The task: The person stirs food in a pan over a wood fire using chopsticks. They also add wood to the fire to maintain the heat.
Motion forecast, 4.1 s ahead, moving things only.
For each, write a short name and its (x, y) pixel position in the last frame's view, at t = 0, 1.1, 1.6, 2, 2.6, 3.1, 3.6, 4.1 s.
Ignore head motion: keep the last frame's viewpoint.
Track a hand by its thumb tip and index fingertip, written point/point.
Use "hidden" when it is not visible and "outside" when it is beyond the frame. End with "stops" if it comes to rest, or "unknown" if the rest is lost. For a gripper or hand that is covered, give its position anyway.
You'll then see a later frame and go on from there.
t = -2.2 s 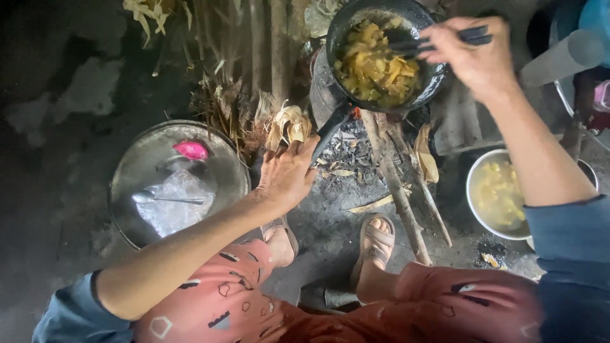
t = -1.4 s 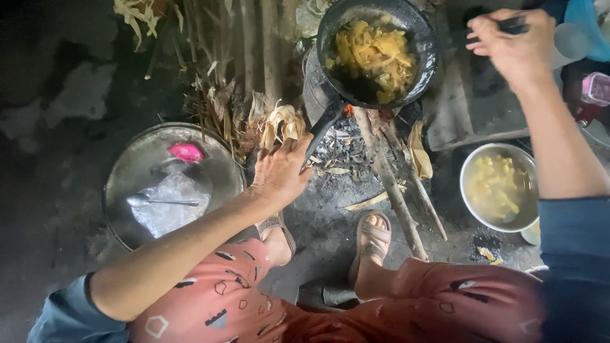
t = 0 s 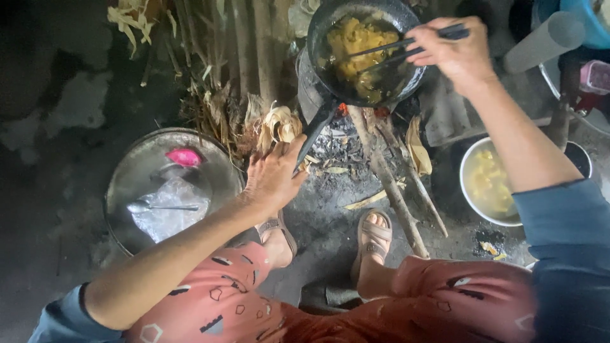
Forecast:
pair of black chopsticks: (405, 48) (468, 18) (421, 46) (478, 31) (417, 42) (414, 31) (388, 30) (411, 31)
yellow stir-fry food pieces: (364, 53) (364, 49) (360, 56) (362, 54) (362, 59) (360, 65) (359, 72) (374, 66)
left hand: (308, 170)/(303, 132) (305, 169)/(304, 132) (306, 167)/(303, 132) (305, 168)/(304, 130) (308, 168)/(317, 129) stops
right hand: (410, 33)/(409, 33) (459, 2)/outside (415, 36)/(410, 37) (452, 19)/(451, 26) (418, 29)/(417, 34) (408, 19)/(407, 26) (379, 29)/(376, 28) (409, 19)/(405, 24)

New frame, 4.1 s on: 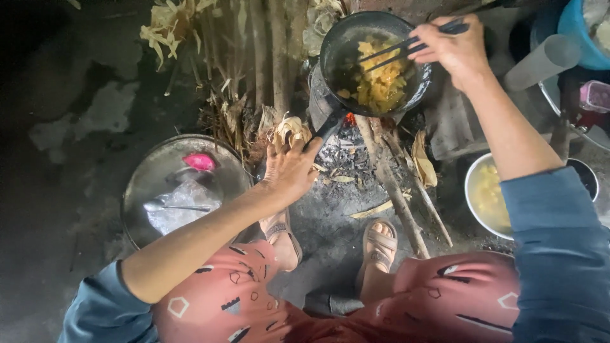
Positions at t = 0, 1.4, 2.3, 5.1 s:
pair of black chopsticks: (414, 46) (448, 50) (423, 50) (396, 68)
yellow stir-fry food pieces: (380, 76) (384, 68) (374, 72) (369, 70)
left hand: (313, 171)/(323, 136) (316, 171)/(323, 136) (312, 171)/(317, 133) (400, 332)/(420, 314)
right hand: (412, 35)/(408, 40) (443, 35)/(441, 43) (424, 37)/(417, 41) (401, 53)/(399, 50)

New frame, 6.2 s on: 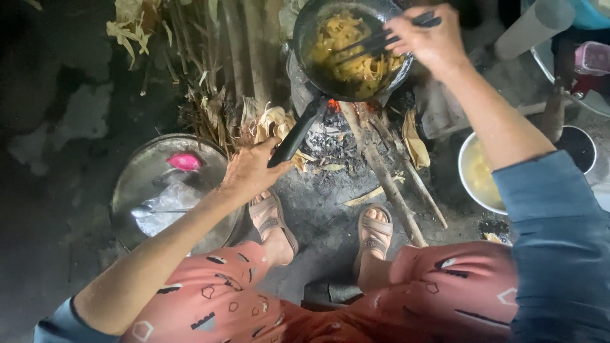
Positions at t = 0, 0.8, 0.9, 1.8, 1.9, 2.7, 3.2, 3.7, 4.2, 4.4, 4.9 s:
pair of black chopsticks: (386, 38) (378, 33) (411, 17) (431, 34) (426, 33) (386, 41) (367, 38) (393, 13) (404, 23) (394, 49) (426, 23)
left hand: (291, 165)/(281, 139) (293, 164)/(287, 148) (293, 165)/(286, 148) (294, 163)/(287, 150) (295, 164)/(287, 152) (294, 162)/(288, 149) stops
right hand: (391, 26)/(391, 28) (382, 15)/(381, 21) (412, 0)/(411, 6) (434, 13)/(435, 21) (422, 20)/(421, 32) (387, 26)/(388, 27) (371, 23)/(369, 26) outside/(392, 3) (398, 14)/(395, 18) (395, 38)/(392, 39) (426, 7)/(420, 16)

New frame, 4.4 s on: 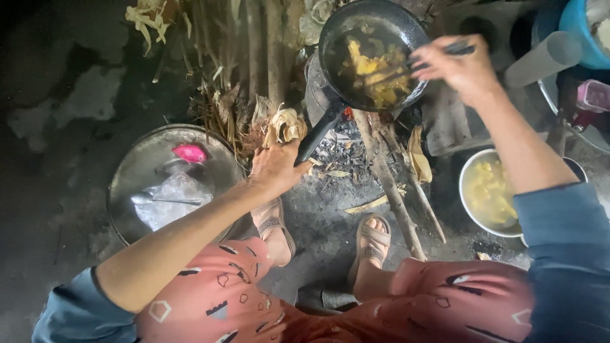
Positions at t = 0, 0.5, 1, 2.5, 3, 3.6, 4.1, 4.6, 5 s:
pair of black chopsticks: (416, 65) (449, 45) (480, 39) (422, 46) (445, 52) (428, 40) (453, 40) (434, 49) (433, 44)
yellow stir-fry food pieces: (378, 73) (374, 68) (372, 66) (373, 65) (374, 60) (363, 64) (369, 58) stops
left hand: (308, 165)/(300, 149) (309, 164)/(299, 148) (310, 165)/(299, 149) (309, 165)/(300, 149) (307, 163)/(301, 151) (314, 168)/(305, 124) (317, 165)/(311, 144) (309, 160)/(305, 139) (312, 161)/(305, 143)
right hand: (418, 55)/(415, 56) (450, 29)/(443, 37) (458, 30)/(461, 34) (422, 35)/(417, 37) (450, 36)/(454, 44) (450, 20)/(443, 27) (469, 13)/(468, 25) (442, 31)/(439, 31) (423, 37)/(417, 41)

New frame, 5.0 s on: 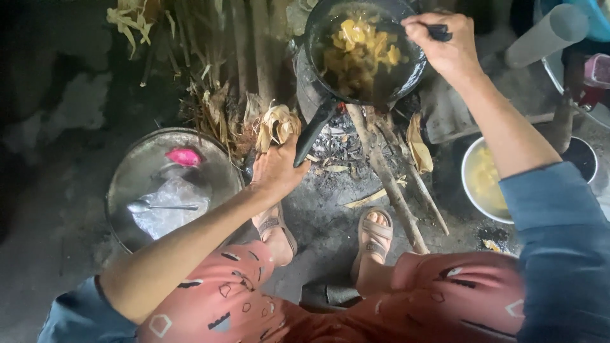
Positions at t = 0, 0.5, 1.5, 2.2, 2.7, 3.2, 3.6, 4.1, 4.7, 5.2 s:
pair of black chopsticks: (425, 30) (414, 38) (410, 37) (422, 30) (463, 27) (446, 31) (421, 39) (461, 21) (418, 52) (426, 32)
yellow stir-fry food pieces: (360, 48) (363, 53) (374, 59) (364, 60) (365, 46) (365, 48) (366, 53) (367, 51) (364, 43) (364, 51)
right hand: (414, 23)/(408, 27) (419, 18)/(421, 19) (416, 20)/(419, 20) (426, 16)/(422, 14) (445, 13)/(447, 18) (440, 20)/(437, 20) (419, 29)/(411, 31) (444, 6)/(443, 16) (423, 40)/(420, 43) (428, 19)/(424, 21)

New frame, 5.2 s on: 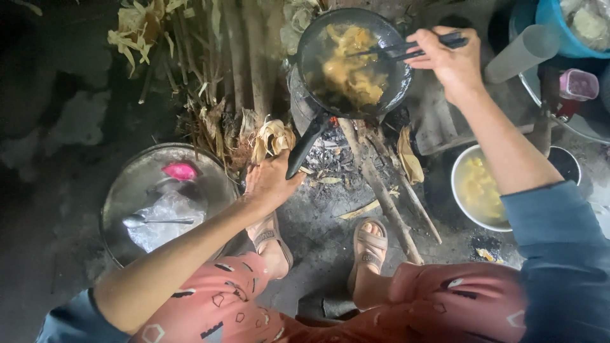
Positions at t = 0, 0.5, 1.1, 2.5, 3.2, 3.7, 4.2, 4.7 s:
pair of black chopsticks: (410, 49) (455, 39) (415, 34) (380, 41) (411, 49) (438, 53) (390, 67) (403, 45)
left hand: (301, 176)/(294, 160) (309, 170)/(293, 146) (305, 175)/(294, 154) stops
right hand: (411, 37)/(408, 39) (424, 32)/(424, 39) (420, 17)/(414, 22) (370, 37)/(371, 42) (410, 36)/(407, 41) (431, 40)/(438, 44) (392, 54)/(390, 58) (406, 36)/(402, 40)

